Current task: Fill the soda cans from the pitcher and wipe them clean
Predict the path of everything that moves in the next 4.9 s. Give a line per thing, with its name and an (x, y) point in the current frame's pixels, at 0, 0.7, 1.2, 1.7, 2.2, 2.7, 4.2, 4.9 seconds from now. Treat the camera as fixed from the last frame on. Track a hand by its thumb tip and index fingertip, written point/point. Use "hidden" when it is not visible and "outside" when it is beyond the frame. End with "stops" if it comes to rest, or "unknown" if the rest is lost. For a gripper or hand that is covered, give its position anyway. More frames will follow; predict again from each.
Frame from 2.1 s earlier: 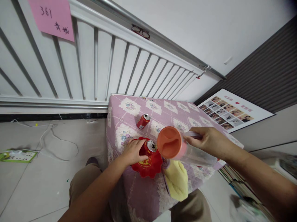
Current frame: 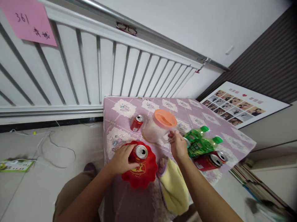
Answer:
clear pitcher with orange lid: (158, 126) (164, 129) stops
yellow cloth with purple trim: (174, 186) (175, 184) (183, 188) (157, 164) (158, 164) (164, 173) (166, 167) (167, 152)
right hand: (176, 131)/(172, 134) (167, 183)/(165, 171) (184, 173)/(182, 161) (152, 150)/(144, 145) (149, 151)/(143, 148) (153, 158)/(146, 155) (147, 161)/(142, 158) (147, 148)/(145, 146)

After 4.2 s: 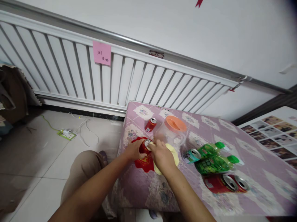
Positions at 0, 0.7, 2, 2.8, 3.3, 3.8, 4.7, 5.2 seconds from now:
yellow cloth with purple trim: (166, 157) (170, 147) (167, 160) (168, 156) (167, 162) (168, 160) (168, 160) (161, 163)
right hand: (152, 149)/(149, 147) (154, 141)/(153, 140) (153, 151)/(151, 150) (155, 144)/(153, 145) (153, 149)/(151, 149) (156, 149)/(155, 149) (155, 146)/(153, 146) (151, 149)/(149, 148)

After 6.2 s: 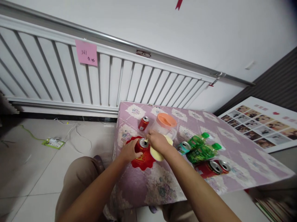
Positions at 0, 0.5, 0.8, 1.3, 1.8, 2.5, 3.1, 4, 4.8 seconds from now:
yellow cloth with purple trim: (160, 149) (171, 165) (166, 172) (160, 182) (159, 182) (171, 179) (162, 179) (163, 178) (162, 180)
right hand: (147, 138)/(147, 140) (168, 151)/(166, 148) (163, 165)/(165, 157) (156, 177)/(163, 164) (161, 182)/(172, 170) (185, 180)/(182, 171) (176, 193)/(176, 178) (156, 186)/(159, 169) (154, 188)/(155, 172)

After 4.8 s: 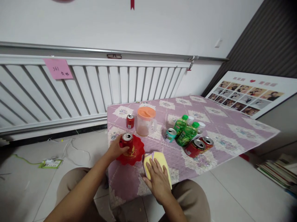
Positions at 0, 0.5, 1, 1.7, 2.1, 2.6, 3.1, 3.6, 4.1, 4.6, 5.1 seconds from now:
red soda can: (127, 142) (149, 153) (169, 163) (179, 148) (180, 145) (180, 143) stops
left hand: (128, 147)/(126, 135) (149, 161)/(149, 145) (166, 172)/(167, 151) (159, 177)/(165, 171) (159, 177)/(165, 170) (159, 177)/(165, 170) (159, 177)/(165, 171) (159, 177)/(165, 171) (159, 177)/(165, 171) (159, 177)/(165, 171) (156, 177)/(161, 172)
right hand: (146, 178)/(145, 163) (152, 166)/(156, 150) (166, 171)/(169, 156) (173, 151)/(181, 148) (173, 148)/(182, 146) (174, 147)/(182, 145) (178, 152)/(177, 152) (171, 152)/(171, 148) (171, 152)/(171, 148) (170, 156)/(168, 152) (169, 165)/(167, 160)

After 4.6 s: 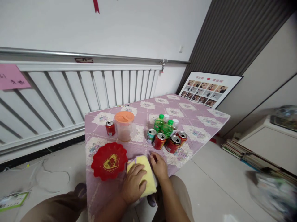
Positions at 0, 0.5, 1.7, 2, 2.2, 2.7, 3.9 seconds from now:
yellow cloth with purple trim: (142, 175) (141, 175) (139, 172) (140, 172) (140, 172) (139, 171) (146, 162)
left hand: (143, 181)/(148, 173) (139, 182)/(144, 176) (128, 187)/(129, 174) (129, 187)/(131, 175) (129, 188)/(131, 175) (130, 190)/(135, 176) (94, 185)/(99, 175)
right hand: (152, 156)/(150, 153) (151, 166)/(149, 161) (138, 177)/(138, 166) (140, 175)/(139, 166) (140, 175)/(138, 166) (139, 180)/(134, 171) (149, 178)/(140, 169)

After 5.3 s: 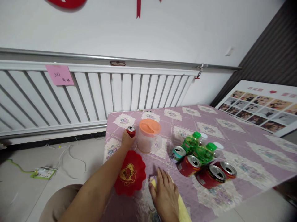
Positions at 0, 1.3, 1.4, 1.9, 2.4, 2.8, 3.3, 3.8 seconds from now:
red soda can: (131, 132) (126, 176) (128, 183) (132, 198) (130, 179) (121, 163) (126, 164) (125, 164)
left hand: (135, 137)/(129, 130) (125, 189)/(133, 164) (125, 197)/(136, 167) (127, 221)/(139, 185) (132, 190)/(129, 165) (124, 169)/(121, 153) (126, 174)/(127, 155) (124, 174)/(126, 155)
right hand: (154, 182)/(157, 168) (152, 185)/(158, 171) (147, 190)/(150, 173) (129, 214)/(136, 181) (131, 193)/(138, 171) (159, 188)/(157, 180) (157, 194)/(155, 187) (159, 183)/(158, 177)

